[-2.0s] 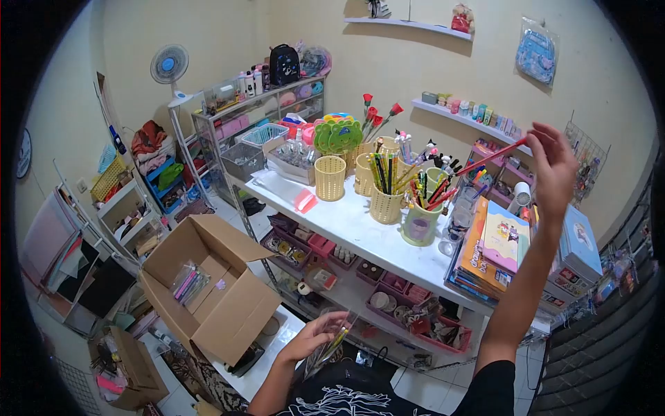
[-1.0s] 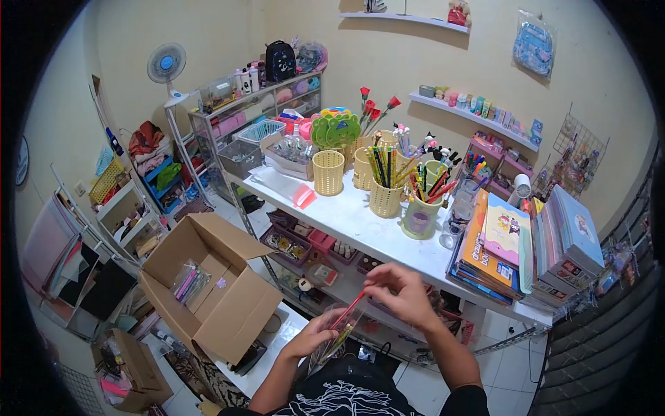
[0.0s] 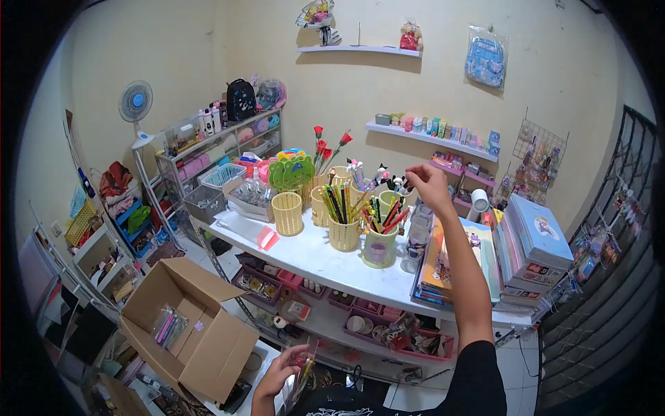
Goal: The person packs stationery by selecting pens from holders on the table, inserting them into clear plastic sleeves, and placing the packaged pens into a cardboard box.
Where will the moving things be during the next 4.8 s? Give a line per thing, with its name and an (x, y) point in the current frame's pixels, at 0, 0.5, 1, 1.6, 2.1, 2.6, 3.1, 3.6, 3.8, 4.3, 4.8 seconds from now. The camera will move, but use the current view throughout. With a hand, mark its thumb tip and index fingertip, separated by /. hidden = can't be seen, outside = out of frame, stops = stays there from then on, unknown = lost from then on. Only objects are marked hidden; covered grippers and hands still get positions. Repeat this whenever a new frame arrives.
red pencil: (298, 371) (287, 370) (291, 359) (304, 358) (305, 361) (302, 361) hidden hidden hidden (286, 359) (276, 352)
white marker with black cap: hidden hidden (407, 160) (347, 289) (334, 315) (327, 319) (305, 340) (293, 353) (292, 356) hidden hidden
clear plastic sleeve with pencils: (299, 379) (290, 370) (293, 363) (305, 365) (306, 368) (302, 369) (306, 366) (303, 373) (301, 373) (290, 364) (290, 358)
left hand: (299, 370)/(306, 347) (287, 363)/(288, 342) (291, 355)/(294, 334) (307, 361)/(314, 335) (310, 364)/(316, 341) (306, 363)/(312, 340) (308, 365)/(315, 341) (303, 363)/(307, 345) (300, 362)/(305, 346) (266, 353)/(283, 326) (285, 357)/(273, 340)
right hand: (408, 175)/(407, 171) (410, 176)/(407, 176) (421, 146)/(417, 144) (375, 267)/(368, 259) (357, 297)/(350, 291) (352, 305)/(344, 296) (322, 322)/(314, 316) (302, 338)/(296, 333) (300, 343)/(294, 337) (296, 355)/(290, 332) (292, 346)/(293, 336)

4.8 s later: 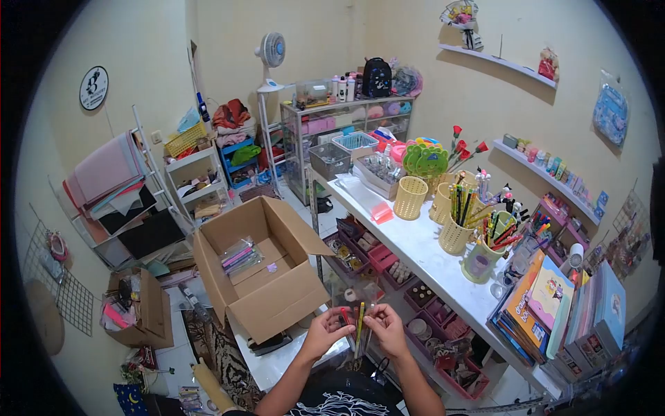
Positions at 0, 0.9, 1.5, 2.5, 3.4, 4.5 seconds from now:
red pencil: (346, 320) (361, 340) (353, 347) hidden hidden hidden
white marker with black cap: hidden hidden (352, 363) hidden (300, 351) (304, 350)
clear plastic sleeve with pencils: (355, 331) (371, 354) (361, 357) (323, 354) (309, 344) (307, 342)
left hand: (352, 328)/(348, 308) (362, 346)/(358, 339) (350, 350)/(347, 346) (317, 347)/(316, 344) (298, 344)/(294, 333) (295, 343)/(291, 340)
right hand: (364, 321)/(370, 312) (365, 346)/(366, 336) (364, 346)/(368, 341) (326, 348)/(325, 340) (315, 329)/(312, 317) (308, 333)/(309, 323)

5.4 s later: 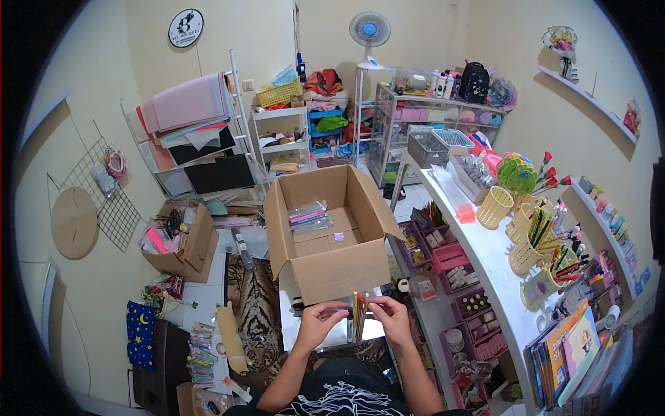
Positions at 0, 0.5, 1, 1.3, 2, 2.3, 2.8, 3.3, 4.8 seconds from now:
clear plastic sleeve with pencils: (357, 316) (352, 317) (356, 319) (355, 317) (357, 320) (360, 326) (358, 303) (355, 318) (326, 324)
left hand: (346, 314)/(346, 306) (339, 308)/(343, 305) (338, 309)/(345, 308) (336, 312)/(337, 306) (343, 321)/(343, 312) (346, 317)/(346, 310) (366, 327)/(355, 298) (348, 312)/(348, 300) (317, 316)/(319, 311)
right hand: (371, 305)/(369, 300) (368, 306)/(363, 302) (371, 308)/(369, 304) (374, 312)/(375, 303) (375, 322)/(376, 311) (372, 317)/(372, 313) (358, 313)/(361, 303) (363, 318)/(373, 306) (341, 317)/(344, 306)

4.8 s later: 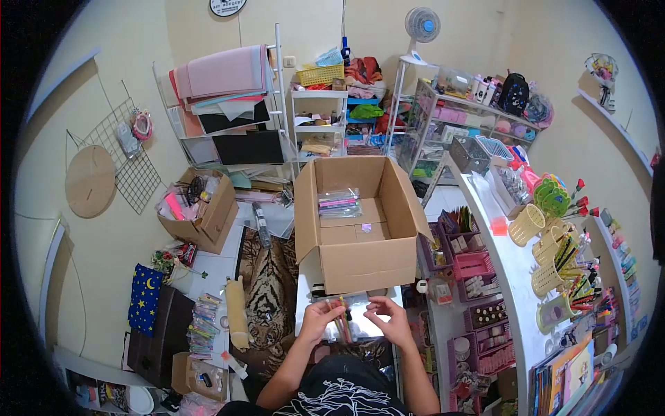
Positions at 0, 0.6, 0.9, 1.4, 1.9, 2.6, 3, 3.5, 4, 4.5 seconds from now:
clear plastic sleeve with pencils: (349, 317) (335, 322) (337, 320) (344, 315) (344, 316) (348, 315) (353, 314) (355, 313) stops
left hand: (341, 309)/(343, 303) (332, 326)/(333, 321) (336, 323)/(337, 318) (343, 317)/(343, 312) (341, 317)/(340, 312) (343, 320)/(342, 314) (351, 318)/(350, 313) stops
right hand: (367, 312)/(371, 301) (352, 293)/(353, 286) (344, 289)/(345, 280) (346, 291)/(347, 283) (350, 291)/(351, 283) (356, 290)/(358, 278) (358, 291)/(361, 278) (356, 291)/(359, 278) (357, 291)/(359, 278) (361, 289)/(362, 277)

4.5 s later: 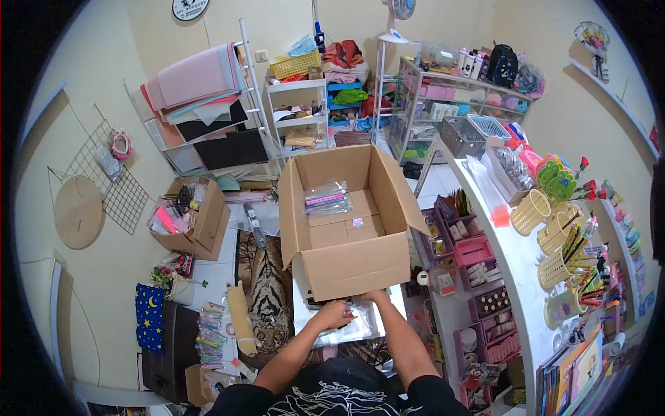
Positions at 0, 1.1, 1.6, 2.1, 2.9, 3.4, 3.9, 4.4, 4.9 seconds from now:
clear plastic sleeve with pencils: (355, 316) (382, 328) (394, 333) (398, 325) (397, 332) (392, 334) (394, 345) (409, 337) (403, 339)
left hand: (350, 320)/(347, 314) (387, 315)/(386, 305) (399, 317)/(397, 308) (400, 317)/(399, 310) (396, 325)/(398, 315) (391, 322)/(393, 312) (398, 329)/(397, 323) (405, 337)/(399, 313) (394, 342)/(393, 325)
right hand: (359, 289)/(359, 276) (396, 320)/(397, 318) (407, 316)/(406, 315) (407, 315)/(407, 317) (401, 325)/(412, 330) (395, 334)/(409, 320) (398, 337)/(400, 333) (411, 328)/(415, 323) (411, 330)/(416, 319)

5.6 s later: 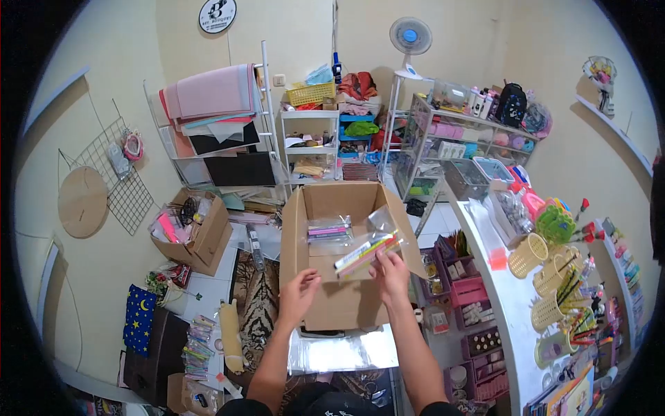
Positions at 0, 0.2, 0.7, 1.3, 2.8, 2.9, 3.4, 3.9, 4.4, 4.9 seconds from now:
red pencil: (368, 255) (347, 232) (332, 259) hidden hidden hidden hidden hidden hidden hidden
white marker with black cap: (356, 254) (339, 229) (328, 258) hidden hidden hidden hidden hidden hidden hidden
clear plastic sleeve with pencils: (367, 250) (345, 227) (331, 254) (333, 258) stops
empty clear plastic sleeve: hidden hidden hidden hidden (365, 350) (369, 350) (407, 355) (460, 396) (473, 410) (480, 405)
left hand: (316, 278)/(314, 271) (332, 279)/(328, 272) (327, 286)/(326, 277) (330, 287)/(327, 278) (358, 380)/(363, 364) (360, 377)/(364, 362) (407, 359)/(405, 326) (461, 388)/(463, 381) (467, 402)/(473, 394) (468, 407)/(470, 397)
right hand: (378, 252)/(379, 254) (354, 227)/(355, 230) (340, 255)/(336, 256) (337, 259)/(333, 263) (383, 352)/(388, 350) (387, 350)/(389, 350) (427, 364)/(428, 359) (476, 404)/(486, 397) (491, 414)/(499, 414) (492, 413)/(499, 410)

